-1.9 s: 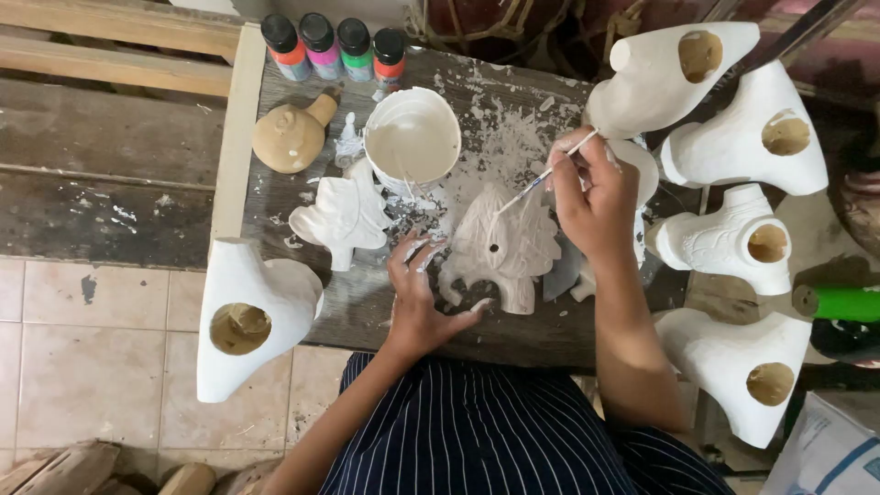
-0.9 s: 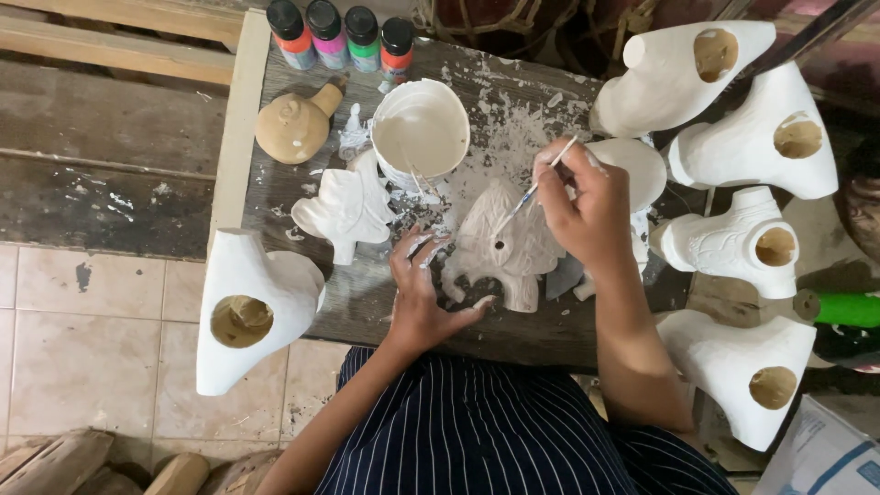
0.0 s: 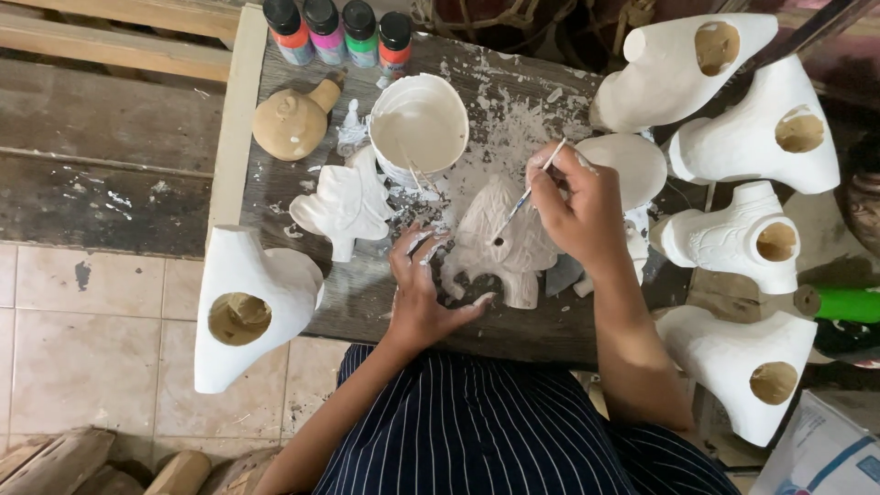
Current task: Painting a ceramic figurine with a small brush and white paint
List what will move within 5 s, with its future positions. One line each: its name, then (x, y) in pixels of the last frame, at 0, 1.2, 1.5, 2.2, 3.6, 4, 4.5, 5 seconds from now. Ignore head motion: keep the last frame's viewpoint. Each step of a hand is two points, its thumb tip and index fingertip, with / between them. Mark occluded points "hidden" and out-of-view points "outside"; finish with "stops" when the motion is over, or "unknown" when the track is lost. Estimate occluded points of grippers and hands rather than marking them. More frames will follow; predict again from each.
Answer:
thin paintbrush: (529, 190) (559, 215) (570, 223) (574, 218) (581, 210) (585, 208) (590, 216) (592, 222)
right hand: (538, 173)/(532, 178) (580, 196)/(571, 204) (594, 202)/(582, 211) (608, 196)/(597, 207) (610, 198)/(604, 201) (617, 193)/(608, 200) (621, 197)/(610, 207) (623, 207)/(612, 216)

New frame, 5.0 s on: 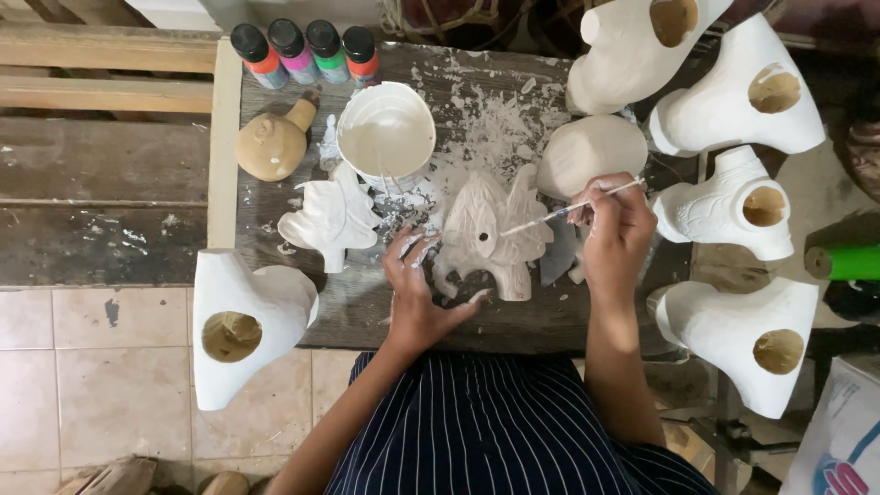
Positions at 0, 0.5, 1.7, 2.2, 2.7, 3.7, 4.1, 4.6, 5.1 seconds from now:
thin paintbrush: (571, 208) (577, 199) (571, 237) (585, 222) (588, 218) (591, 228) (596, 215) (598, 224) (590, 250)
right hand: (598, 189)/(589, 199) (607, 189)/(597, 193) (596, 218)/(590, 226) (620, 210)/(611, 217) (618, 203)/(609, 215) (619, 207)/(610, 222) (631, 204)/(625, 209) (628, 208)/(618, 218) (612, 233)/(606, 240)

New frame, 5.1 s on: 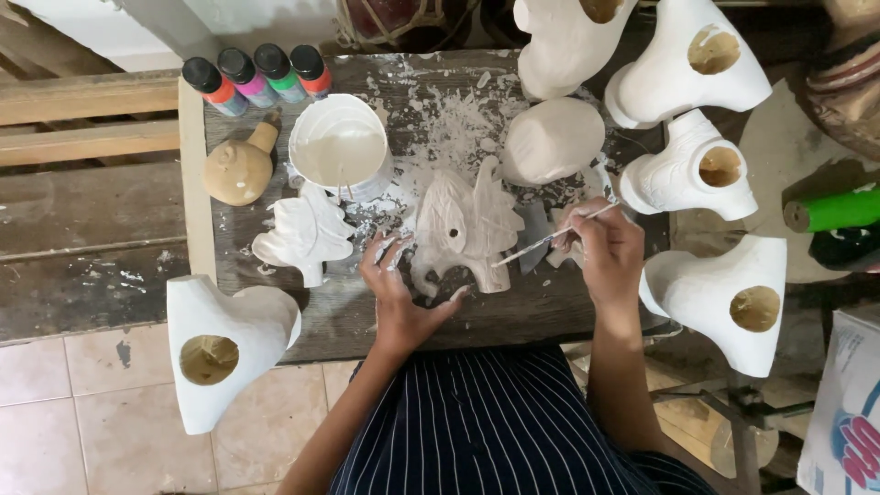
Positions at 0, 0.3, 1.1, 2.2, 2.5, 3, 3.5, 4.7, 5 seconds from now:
thin paintbrush: (557, 234) (556, 251) (560, 262) (571, 249) (562, 248) (548, 259) (538, 269) (543, 255) (550, 253)
right hand: (576, 214)/(572, 222) (576, 231)/(572, 238) (583, 239)/(574, 250) (597, 235)/(592, 240) (585, 233)/(577, 240) (566, 239)/(559, 251) (557, 248)/(553, 259) (559, 246)/(552, 254) (574, 245)/(562, 255)

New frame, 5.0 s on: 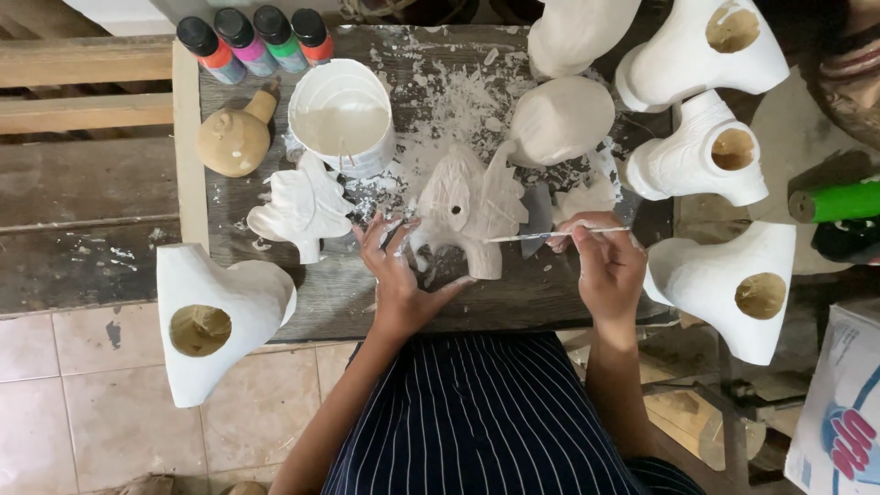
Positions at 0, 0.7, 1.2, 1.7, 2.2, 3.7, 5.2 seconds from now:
thin paintbrush: (555, 234) (549, 243) (561, 238) (568, 236) (555, 238) (344, 110) (497, 185)
left hand: (473, 279)/(415, 222) (472, 281)/(415, 223) (472, 278)/(417, 221) (472, 278)/(419, 222) (475, 278)/(418, 222) (456, 280)/(398, 234) (453, 278)/(397, 234)
right hand: (580, 225)/(567, 236) (563, 228)/(554, 241) (586, 227)/(575, 236) (594, 227)/(586, 230) (578, 229)/(573, 234) (355, 118)/(341, 98) (519, 176)/(516, 178)

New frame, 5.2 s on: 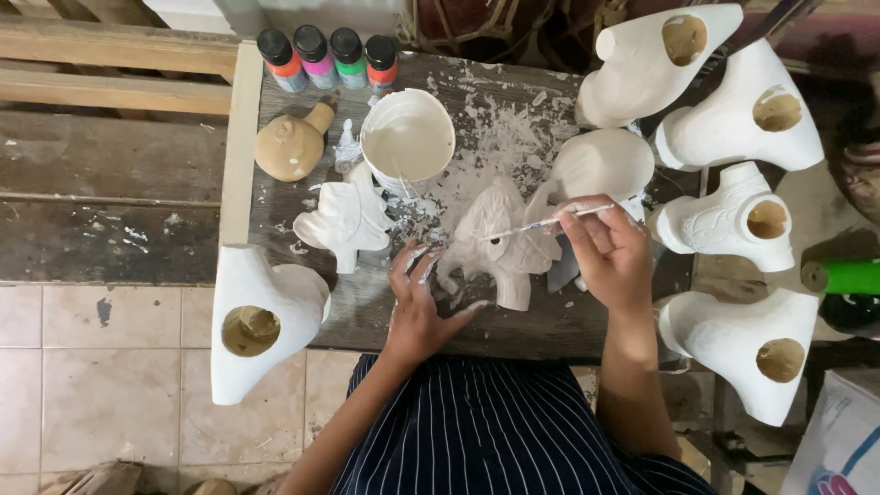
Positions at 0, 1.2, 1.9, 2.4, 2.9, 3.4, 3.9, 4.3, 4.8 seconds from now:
thin paintbrush: (545, 223) (547, 186) (536, 217) (537, 216) (539, 225) (542, 224) (542, 228) (537, 229) (540, 210)
right hand: (567, 217)/(564, 219) (565, 176)/(562, 182) (549, 204)/(550, 208) (549, 208)/(551, 212) (555, 215)/(556, 215) (558, 219)/(558, 220) (555, 219)/(554, 224) (552, 225)/(553, 226) (554, 197)/(550, 206)

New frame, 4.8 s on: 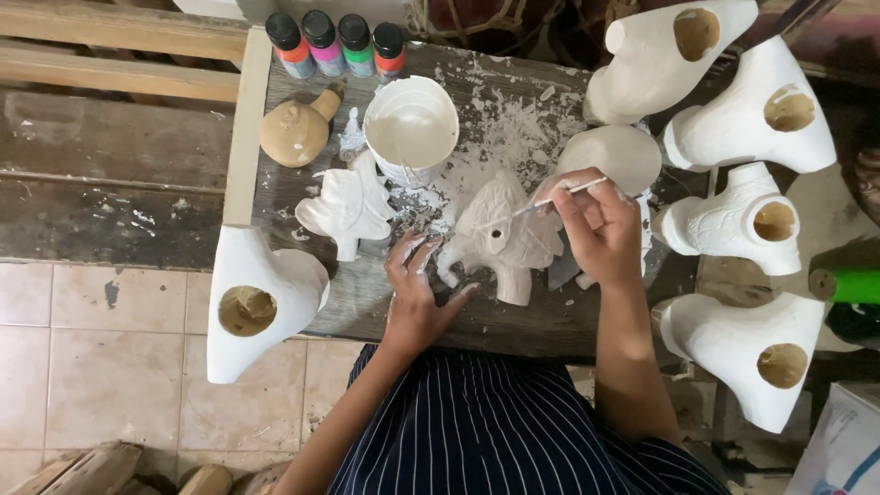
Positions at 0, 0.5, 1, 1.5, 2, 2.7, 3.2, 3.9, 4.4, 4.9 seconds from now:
thin paintbrush: (542, 202) (537, 192) (536, 195) (538, 193) (552, 193) (550, 197) (552, 179) (544, 184) (542, 184) (530, 196)
right hand: (557, 190)/(552, 199) (555, 180)/(548, 187) (548, 185)/(543, 190) (556, 182)/(550, 189) (571, 183)/(568, 190) (567, 185)/(563, 190) (572, 167)/(565, 171) (563, 170)/(558, 175) (565, 170)/(557, 178) (547, 182)/(542, 193)

